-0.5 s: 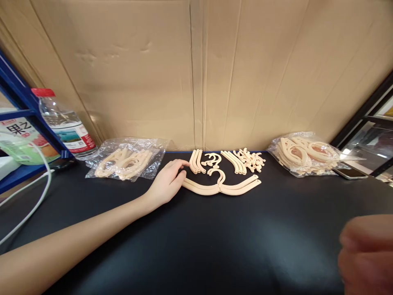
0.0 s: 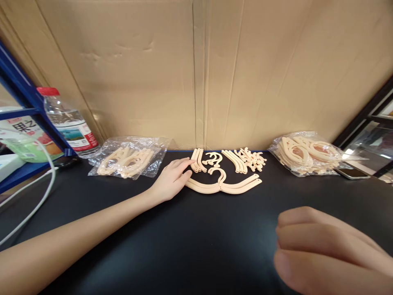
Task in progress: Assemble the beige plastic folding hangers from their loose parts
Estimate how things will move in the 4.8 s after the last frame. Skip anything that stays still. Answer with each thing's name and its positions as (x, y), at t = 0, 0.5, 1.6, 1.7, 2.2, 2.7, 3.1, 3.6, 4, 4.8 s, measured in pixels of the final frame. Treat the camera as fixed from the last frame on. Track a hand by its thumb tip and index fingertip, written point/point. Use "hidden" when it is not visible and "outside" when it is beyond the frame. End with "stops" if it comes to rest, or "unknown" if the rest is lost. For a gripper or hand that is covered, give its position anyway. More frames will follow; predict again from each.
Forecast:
beige hanger arm: (193, 160) (193, 160) (186, 158) (185, 159) (186, 158) (200, 178) (194, 184) (197, 190) (196, 200) (194, 200)
beige hanger hook: hidden hidden (243, 141) (249, 149) (245, 170) (243, 163) (248, 173) (246, 183) (238, 178) (237, 176)
left hand: (191, 171)/(196, 164) (194, 170)/(198, 167) (185, 163)/(184, 170) (183, 164)/(184, 170) (179, 164)/(178, 161) (221, 193)/(215, 186) (218, 194)/(204, 191) (224, 203)/(210, 201) (223, 207)/(213, 207) (220, 205)/(211, 206)

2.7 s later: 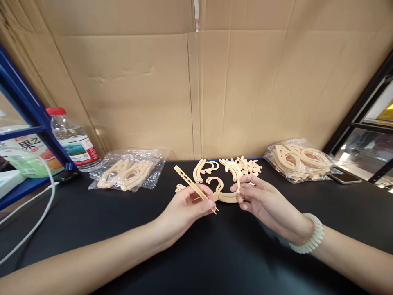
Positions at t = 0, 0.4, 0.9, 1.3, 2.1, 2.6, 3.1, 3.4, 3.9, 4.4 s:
beige hanger arm: (195, 188) (190, 194) (193, 201) (192, 210) (191, 210) (191, 212) (194, 216) (196, 220) (194, 207) (197, 202)
beige hanger hook: (236, 173) (241, 182) (240, 192) (232, 187) (231, 185) (234, 192) (230, 190) (230, 192) (233, 194) (221, 193)
left hand: (216, 202)/(211, 195) (213, 203)/(200, 201) (219, 212)/(206, 211) (219, 216)/(210, 216) (216, 215)/(207, 216) (217, 214)/(211, 215) (222, 220)/(216, 222) (224, 223)/(218, 227) (221, 218)/(215, 220) (222, 217)/(220, 214)
right hand: (238, 188)/(242, 184) (231, 199)/(229, 195) (224, 213)/(225, 212) (223, 211)/(222, 213) (225, 210)/(225, 208) (224, 212)/(223, 211) (221, 212)/(223, 215) (219, 213)/(225, 216) (220, 214)/(225, 216) (224, 205)/(221, 210)

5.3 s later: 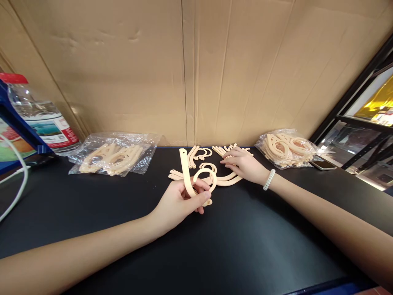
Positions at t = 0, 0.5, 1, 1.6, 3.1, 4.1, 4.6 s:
beige hanger arm: (187, 182) (183, 181) (175, 184) (176, 184) (173, 188) stops
beige hanger hook: (209, 174) (228, 183) (228, 181) (212, 175) (205, 177) (205, 186) (205, 186)
beige hanger arm: (226, 156) (228, 154) (228, 145) (228, 178) (228, 166) (226, 170) (225, 171)
left hand: (213, 194)/(209, 194) (212, 195)/(211, 196) (209, 188)/(207, 187) (211, 193)/(209, 192) (211, 194)/(209, 194) (213, 202)/(213, 201) (214, 202)/(217, 201)
right hand: (226, 164)/(219, 166) (228, 157)/(224, 161) (228, 165)/(223, 161) (217, 187)/(211, 191) (216, 183)/(212, 184) (215, 192)/(210, 193) (214, 195)/(210, 197)

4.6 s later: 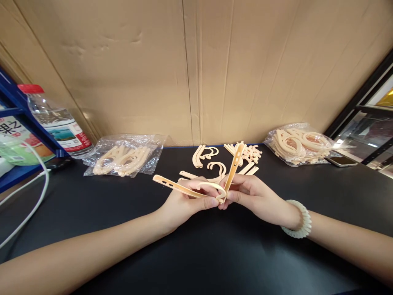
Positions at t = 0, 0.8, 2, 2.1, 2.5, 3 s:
beige hanger arm: (184, 189) (183, 186) (202, 191) (204, 192) (203, 186) (204, 185)
beige hanger hook: (214, 186) (212, 170) (223, 166) (222, 165) (219, 162) (217, 162)
beige hanger arm: (233, 170) (232, 169) (248, 186) (248, 185) (245, 179) (243, 182)
left hand: (224, 202)/(227, 201) (219, 193)/(216, 194) (196, 189)/(196, 190) (197, 190)/(199, 195) (193, 181)/(193, 186) (202, 187)/(207, 186)
right hand: (222, 195)/(219, 197) (216, 198)/(217, 192) (261, 180)/(263, 177) (260, 182)/(262, 180) (256, 174)/(256, 169) (250, 182)/(243, 172)

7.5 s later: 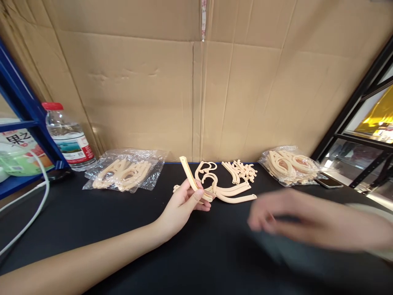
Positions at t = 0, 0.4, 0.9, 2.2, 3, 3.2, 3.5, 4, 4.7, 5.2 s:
beige hanger arm: (192, 181) (190, 184) (187, 183) (201, 193) (195, 200) (199, 204) (197, 206) (196, 208) (201, 206) (198, 197)
beige hanger hook: (212, 166) (210, 165) (239, 172) (236, 188) (241, 193) (241, 194) (239, 191) (233, 188) (231, 196) (229, 190)
left hand: (209, 189)/(203, 190) (205, 188)/(200, 192) (203, 185)/(198, 191) (223, 207)/(210, 202) (220, 212)/(211, 208) (222, 216)/(213, 212) (221, 215)/(214, 213) (220, 215)/(215, 214) (224, 221)/(213, 215) (221, 214)/(210, 208)
right hand: (251, 215)/(245, 216) (212, 169)/(213, 170) (234, 175)/(233, 179) (234, 198)/(219, 193) (225, 214)/(225, 212) (225, 214)/(226, 215) (226, 215)/(228, 218) (224, 214)/(226, 216) (222, 219)/(226, 221) (223, 207)/(218, 214)

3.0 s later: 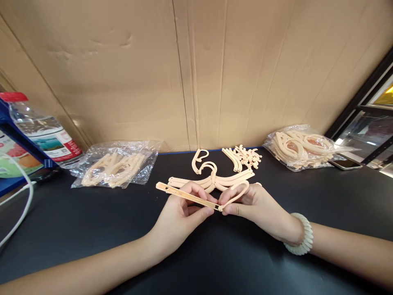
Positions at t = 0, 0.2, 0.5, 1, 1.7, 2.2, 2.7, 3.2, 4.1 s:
beige hanger arm: (187, 196) (191, 201) (189, 203) (188, 205) (194, 202) (191, 192) (184, 192) stops
beige hanger hook: (240, 189) (240, 191) (238, 188) (230, 184) (227, 194) (224, 187) (226, 185) (222, 185) (222, 185)
left hand: (217, 208)/(206, 204) (219, 213)/(208, 210) (218, 213)/(209, 211) (217, 212)/(211, 211) (222, 219)/(209, 212) (218, 211)/(206, 204) (215, 208)/(216, 202) (216, 208)/(217, 205) (215, 205)/(216, 203)
right hand: (222, 212)/(223, 208) (222, 212)/(224, 212) (224, 214)/(226, 215) (220, 212)/(224, 213) (218, 218)/(224, 219) (220, 204)/(214, 211) (241, 161)/(235, 160) (235, 168)/(231, 170) (238, 167)/(235, 170)

